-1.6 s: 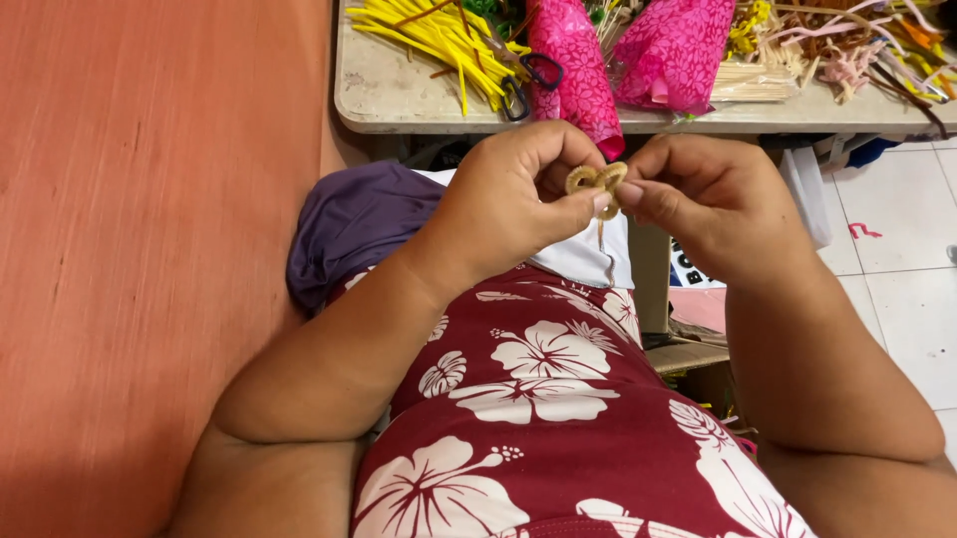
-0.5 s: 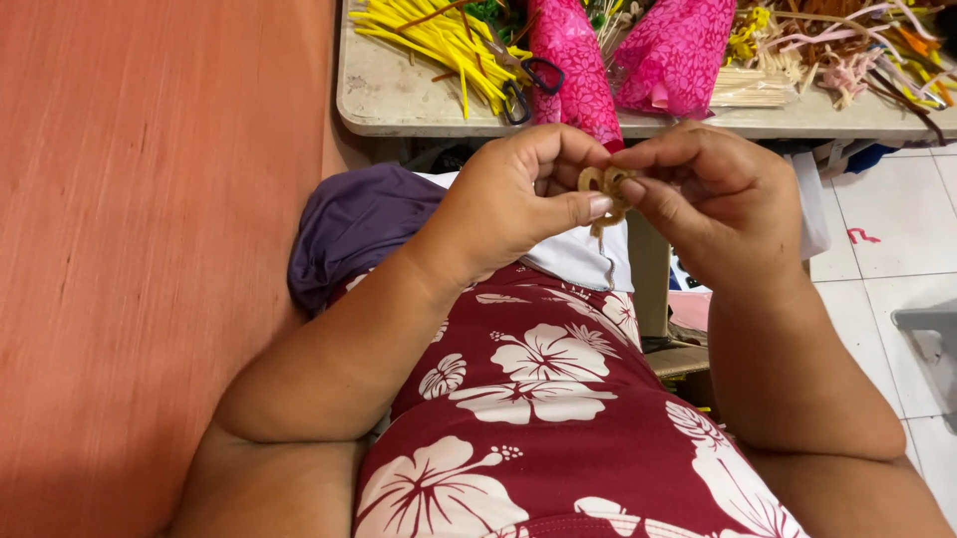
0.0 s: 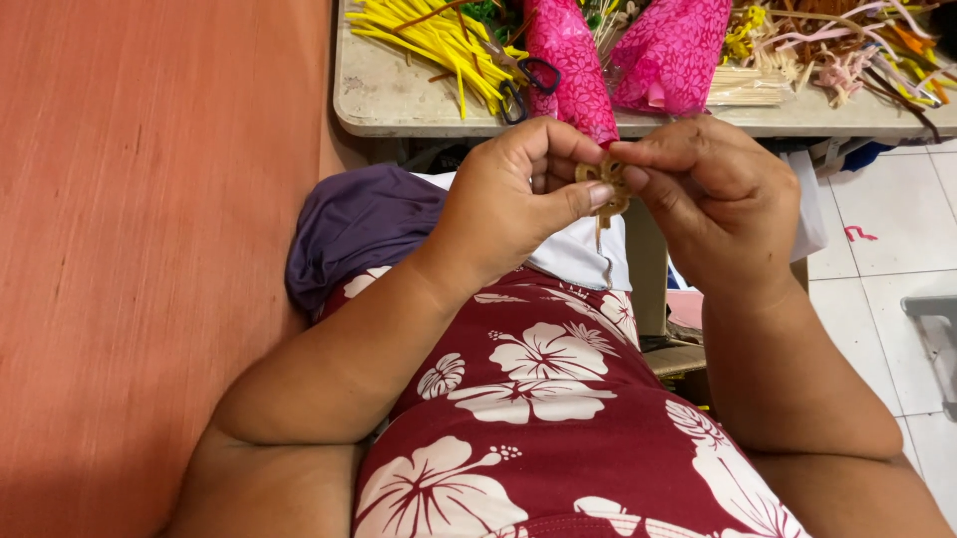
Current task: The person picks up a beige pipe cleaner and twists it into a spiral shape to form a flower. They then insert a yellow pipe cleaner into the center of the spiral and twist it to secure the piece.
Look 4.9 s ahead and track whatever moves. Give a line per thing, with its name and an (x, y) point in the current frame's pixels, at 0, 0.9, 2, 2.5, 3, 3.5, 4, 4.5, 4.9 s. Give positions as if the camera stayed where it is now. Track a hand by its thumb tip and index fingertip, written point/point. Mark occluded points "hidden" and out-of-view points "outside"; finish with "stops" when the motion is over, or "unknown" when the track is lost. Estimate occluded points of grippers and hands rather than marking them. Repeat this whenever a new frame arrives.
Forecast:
beige pipe cleaner flower: (606, 188) (587, 154) (593, 169) (584, 168) (590, 173) (594, 177) (605, 185) stops
left hand: (610, 197)/(598, 166) (584, 156)/(576, 103) (576, 182)/(603, 134) (567, 180)/(602, 130) (585, 178)/(584, 141) (591, 188)/(583, 153) (604, 188)/(609, 160) (606, 162)/(609, 139) (602, 164)/(607, 148)
right hand: (623, 164)/(624, 151) (591, 193)/(613, 179) (620, 170)/(612, 178) (603, 173)/(595, 171) (598, 174)/(595, 152) (602, 188)/(608, 145) (625, 180)/(644, 149) (631, 180)/(649, 149) (635, 174)/(651, 152)

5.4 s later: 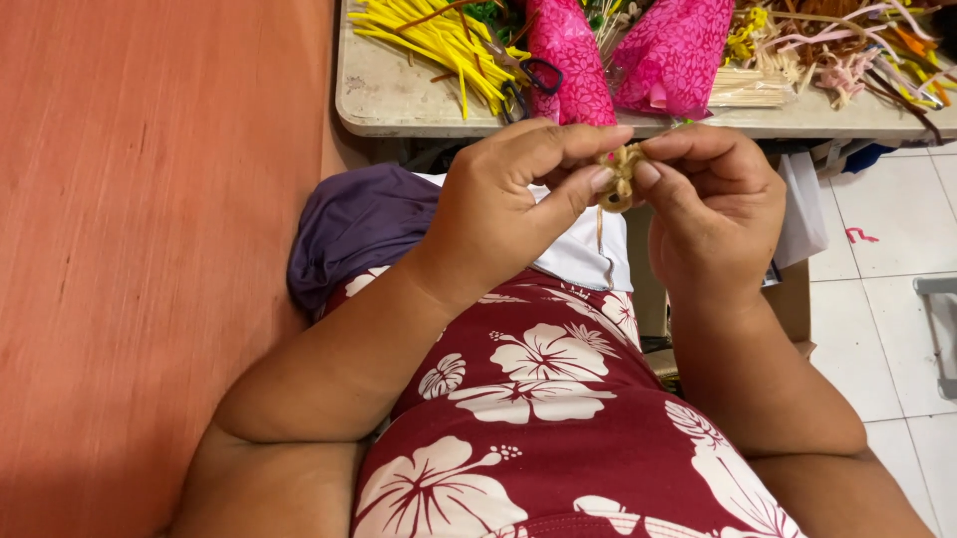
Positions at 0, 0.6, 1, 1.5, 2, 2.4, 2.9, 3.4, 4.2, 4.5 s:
beige pipe cleaner flower: (619, 176) (619, 173) (628, 158) (593, 163) (580, 160) (594, 143) (563, 133) (546, 130) (447, 150) (450, 144)
dark-handled scissors: (516, 70) (516, 70) (516, 70) (516, 70) (516, 70) (516, 70) (516, 70) (516, 70) (493, 38) (482, 33)
left hand: (605, 175)/(623, 133) (602, 164)/(624, 123) (613, 190)/(634, 116) (585, 161)/(594, 129) (569, 171)/(580, 135) (586, 152)/(606, 117) (564, 151)/(563, 123) (545, 149)/(547, 118) (443, 141)/(445, 131) (445, 140)/(453, 131)
right hand: (644, 167)/(661, 147) (650, 165)/(663, 144) (659, 153)/(679, 134) (624, 171)/(634, 145) (583, 173)/(585, 171) (603, 135)/(608, 139) (572, 135)/(579, 131) (556, 126)/(559, 125) (513, 61)/(515, 50) (463, 60)/(464, 36)

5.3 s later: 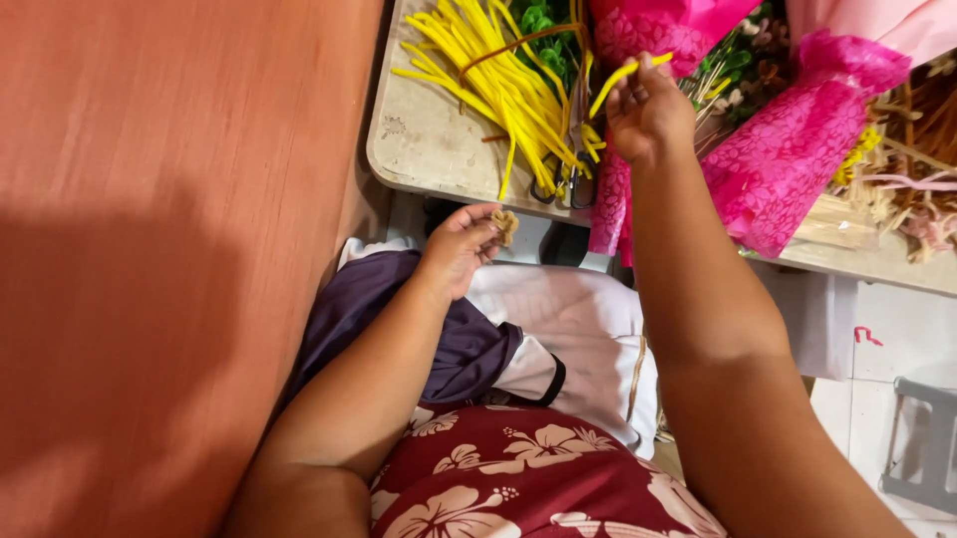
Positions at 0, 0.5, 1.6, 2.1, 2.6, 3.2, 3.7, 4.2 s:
beige pipe cleaner flower: (504, 227) (569, 205) outside outside outside outside outside outside
yellow pipe cleaner: (622, 73) (671, 174) hidden outside outside outside outside outside
left hand: (497, 227)/(497, 209) (562, 214)/(550, 188) outside/(713, 514) outside outside outside outside outside
right hand: (649, 62)/(641, 58) (677, 193)/(694, 166) outside outside outside outside outside outside

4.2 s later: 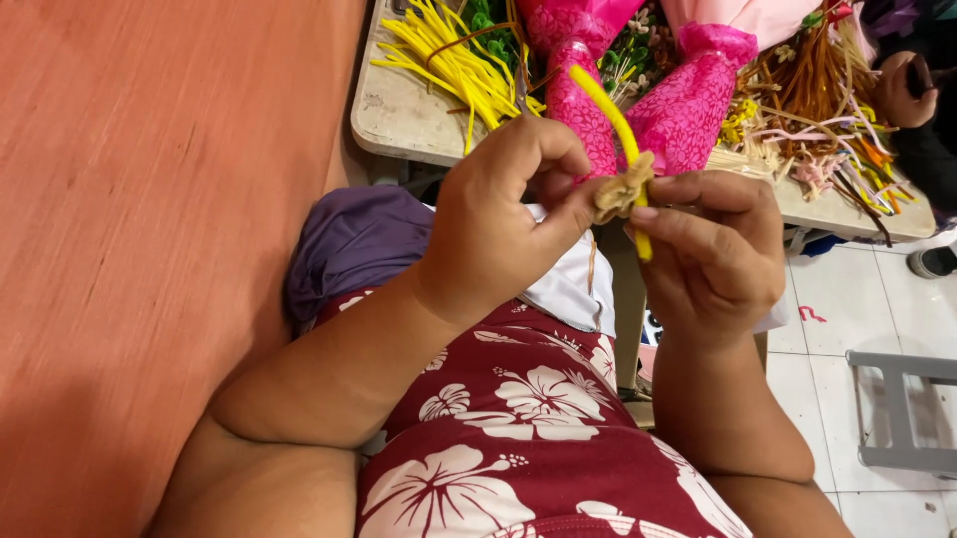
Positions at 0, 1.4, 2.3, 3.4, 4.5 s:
beige pipe cleaner flower: (624, 188) (625, 178) (626, 191) (610, 210) (619, 224)
yellow pipe cleaner: (631, 154) (628, 175) (614, 188) (616, 207) (608, 231)
left hand: (612, 185)/(577, 181) (605, 187)/(602, 159) (627, 221)/(633, 172) (603, 205)/(607, 189) (605, 226)/(614, 203)
right hand: (637, 223)/(641, 216) (642, 195)/(648, 193) (654, 195)/(666, 184) (636, 186)/(637, 196) (637, 180)/(634, 191)

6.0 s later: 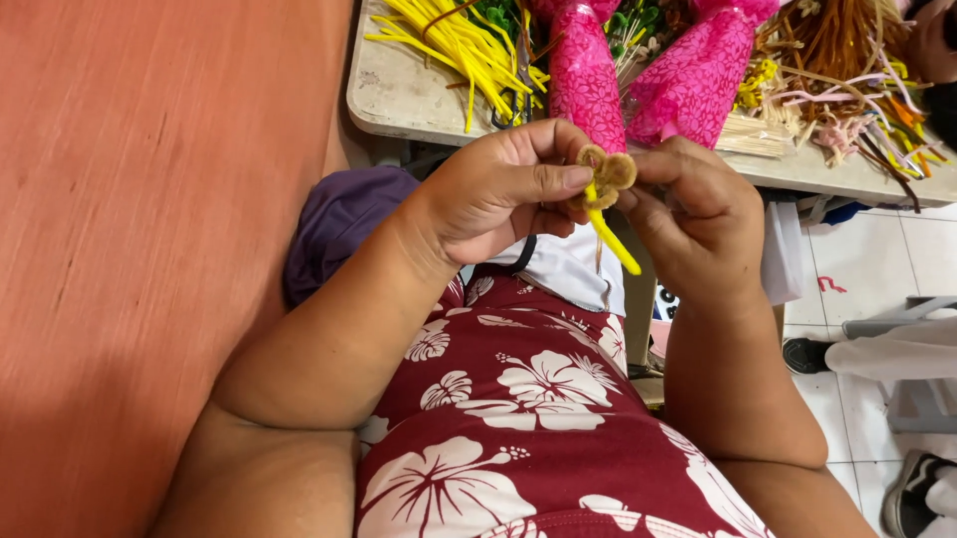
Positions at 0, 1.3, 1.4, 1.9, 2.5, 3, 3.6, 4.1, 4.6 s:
beige pipe cleaner flower: (604, 178) (601, 188) (600, 198) (599, 206) (595, 200) (580, 182) (579, 182) (603, 207) (583, 185)
yellow pipe cleaner: (601, 223) (619, 208) (615, 216) (631, 212) (633, 200) (629, 203) (633, 200) (617, 207) (622, 214)
left hand: (586, 172)/(588, 165) (587, 186)/(607, 170) (584, 194)/(606, 177) (583, 201)/(600, 189) (585, 174)/(610, 185) (594, 203)/(600, 187) (592, 197)/(591, 186) (605, 210)/(628, 203) (605, 210)/(604, 183)
right hand: (612, 190)/(612, 169) (610, 202)/(631, 190) (615, 209)/(637, 200) (618, 211)/(622, 197) (609, 202)/(623, 203) (607, 191)/(616, 197) (606, 207)/(606, 199) (626, 202)/(639, 211) (604, 221)/(622, 186)

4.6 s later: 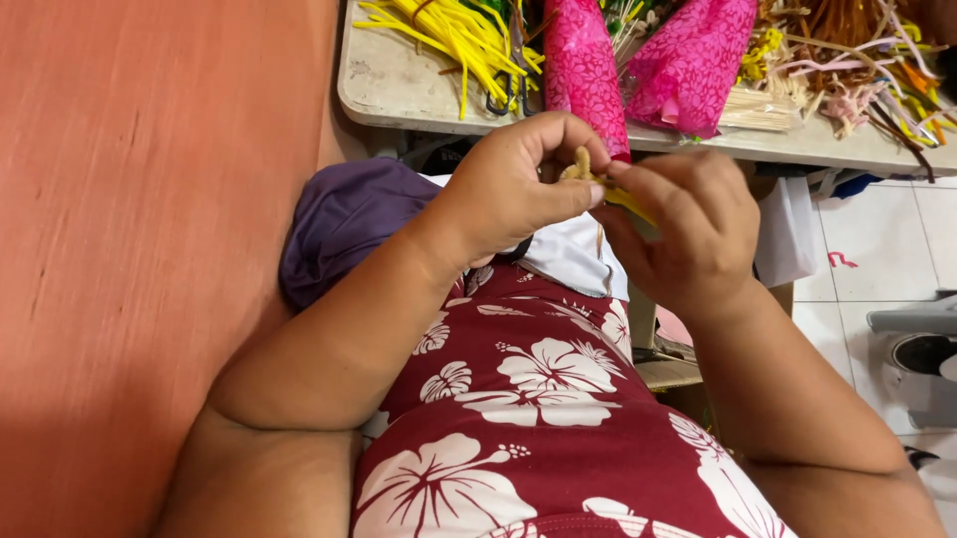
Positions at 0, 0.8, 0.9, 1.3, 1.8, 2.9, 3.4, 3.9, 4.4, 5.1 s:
beige pipe cleaner flower: (579, 170) (587, 191) (573, 175) (577, 195) (593, 207) (574, 200) (632, 195) (633, 220) (634, 231) (644, 223)
yellow pipe cleaner: (621, 199) (619, 198) (615, 189) (606, 206) (615, 209) (607, 223) (636, 200) (634, 222) (637, 231) (647, 225)
left hand: (603, 195)/(601, 167) (597, 205)/(619, 175) (601, 197)/(598, 172) (599, 214)/(601, 197) (599, 219)/(620, 200) (601, 229)/(602, 205) (598, 253)/(633, 152) (628, 238)/(650, 201) (637, 228)/(639, 214) (631, 225)/(641, 213)
right hand: (601, 207)/(619, 169) (623, 205)/(626, 199) (612, 215)/(651, 161) (617, 214)/(618, 202) (627, 214)/(626, 226) (614, 228)/(611, 214) (648, 215)/(643, 205) (625, 234)/(597, 193) (634, 228)/(626, 193) (663, 238)/(677, 208)

